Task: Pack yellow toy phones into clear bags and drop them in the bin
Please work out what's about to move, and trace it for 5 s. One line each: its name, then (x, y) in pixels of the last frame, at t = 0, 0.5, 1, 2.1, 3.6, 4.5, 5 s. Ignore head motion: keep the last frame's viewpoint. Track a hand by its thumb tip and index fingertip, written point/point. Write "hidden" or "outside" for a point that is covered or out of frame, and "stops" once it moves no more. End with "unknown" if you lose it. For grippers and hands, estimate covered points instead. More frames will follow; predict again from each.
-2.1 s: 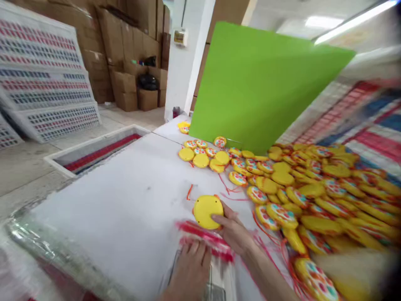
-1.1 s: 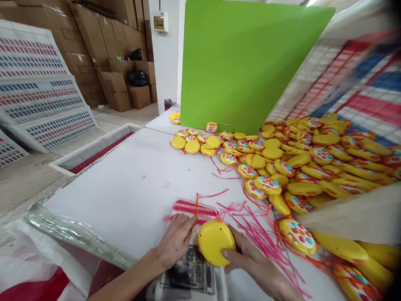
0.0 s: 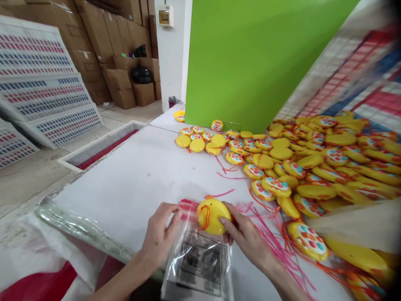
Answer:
yellow toy phone: (214, 217) (211, 250) (203, 256) (204, 249) (203, 246) (194, 238) (111, 134)
clear plastic bag: (199, 255) (203, 251) (200, 254) (203, 252) (201, 251) (195, 244) (112, 136)
left hand: (181, 211)/(185, 212) (195, 208)/(195, 216) (197, 214)/(202, 219) (191, 214)/(192, 221) (192, 212)/(193, 215) (174, 211)/(168, 213) (175, 230)/(176, 209)
right hand: (222, 217)/(218, 206) (215, 223)/(219, 241) (199, 213)/(195, 217) (213, 206)/(206, 199) (218, 217)/(218, 218) (239, 228)/(230, 217) outside/(226, 271)

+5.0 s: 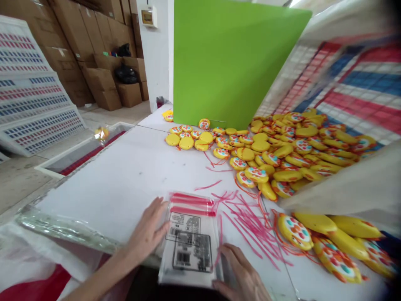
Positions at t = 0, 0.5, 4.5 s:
yellow toy phone: (186, 143) (186, 143) (201, 175)
clear plastic bag: (190, 241) (194, 249) (191, 205)
stack of clear bags: (190, 242) (194, 242) (192, 197)
left hand: (169, 221)/(169, 202) (192, 263)/(187, 230) (180, 240)/(184, 226)
right hand: (224, 283)/(217, 251) (217, 269)/(215, 248) (204, 179)/(203, 175)

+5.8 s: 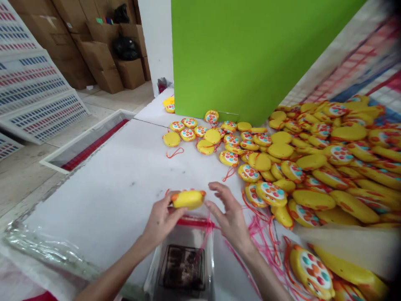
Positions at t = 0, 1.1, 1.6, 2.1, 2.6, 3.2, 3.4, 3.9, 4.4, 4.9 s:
yellow toy phone: (189, 199) (177, 205) (200, 187) (209, 229) (196, 229) (189, 243) (189, 260) (182, 284) (182, 282) (182, 285)
clear plastic bag: (183, 261) (183, 261) (183, 261) (185, 266) (183, 271) (177, 271) (179, 270) (175, 275) (175, 274) (176, 279)
left hand: (185, 207)/(183, 198) (174, 212)/(173, 199) (182, 243)/(185, 242) (183, 251)/(189, 250) (188, 251)/(194, 249) (172, 237)/(174, 245) (174, 234)/(174, 244) (178, 240)/(184, 246) (178, 239)/(186, 247) (180, 239)/(188, 245)
right hand: (209, 206)/(207, 195) (281, 245)/(278, 219) (201, 190)/(204, 180) (218, 228)/(218, 220) (208, 240)/(206, 216) (203, 250)/(196, 230) (200, 252)/(194, 254) (183, 236)/(176, 237) (192, 230)/(188, 234) (185, 237)/(179, 241)

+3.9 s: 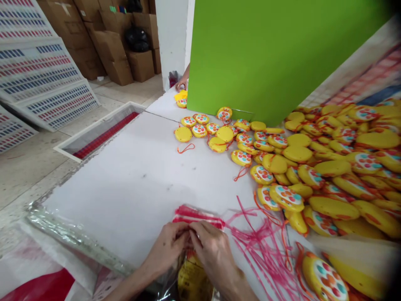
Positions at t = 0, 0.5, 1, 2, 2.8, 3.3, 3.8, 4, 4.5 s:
yellow toy phone: (195, 278) (195, 275) (195, 279) (203, 276) stops
clear plastic bag: (193, 269) (193, 268) (193, 273) (201, 269) stops
left hand: (191, 234)/(196, 241) (191, 234)/(198, 242) (193, 233)/(201, 240) (191, 236)/(189, 242) (189, 238)/(188, 243) (188, 239)/(187, 245) stops
right hand: (195, 231)/(188, 232) (205, 225)/(200, 230) (197, 232)/(191, 235) (242, 256)/(241, 259) (243, 245)/(234, 236) (238, 238)/(235, 233) (249, 235)/(239, 219) (228, 226)/(219, 226) (297, 296)/(286, 253)

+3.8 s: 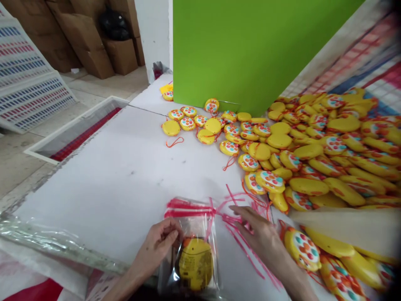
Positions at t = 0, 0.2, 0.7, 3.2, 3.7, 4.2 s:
yellow toy phone: (206, 136) (206, 136) (206, 136) (204, 135) (206, 144) (206, 221)
right hand: (239, 218)/(229, 205) (219, 213)/(211, 214) (281, 266)/(271, 230) (204, 133)/(208, 133) (210, 145)/(207, 147) (213, 229)/(209, 210)

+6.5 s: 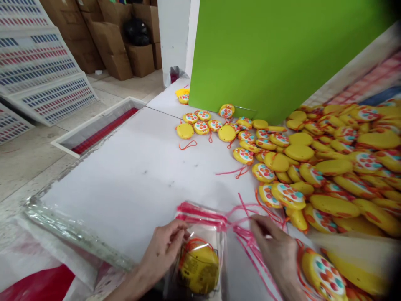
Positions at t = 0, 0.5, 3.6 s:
yellow toy phone: (227, 134) (227, 134) (217, 136)
right hand: (253, 222)/(251, 221) (257, 245)/(252, 235) (219, 136)/(223, 130)

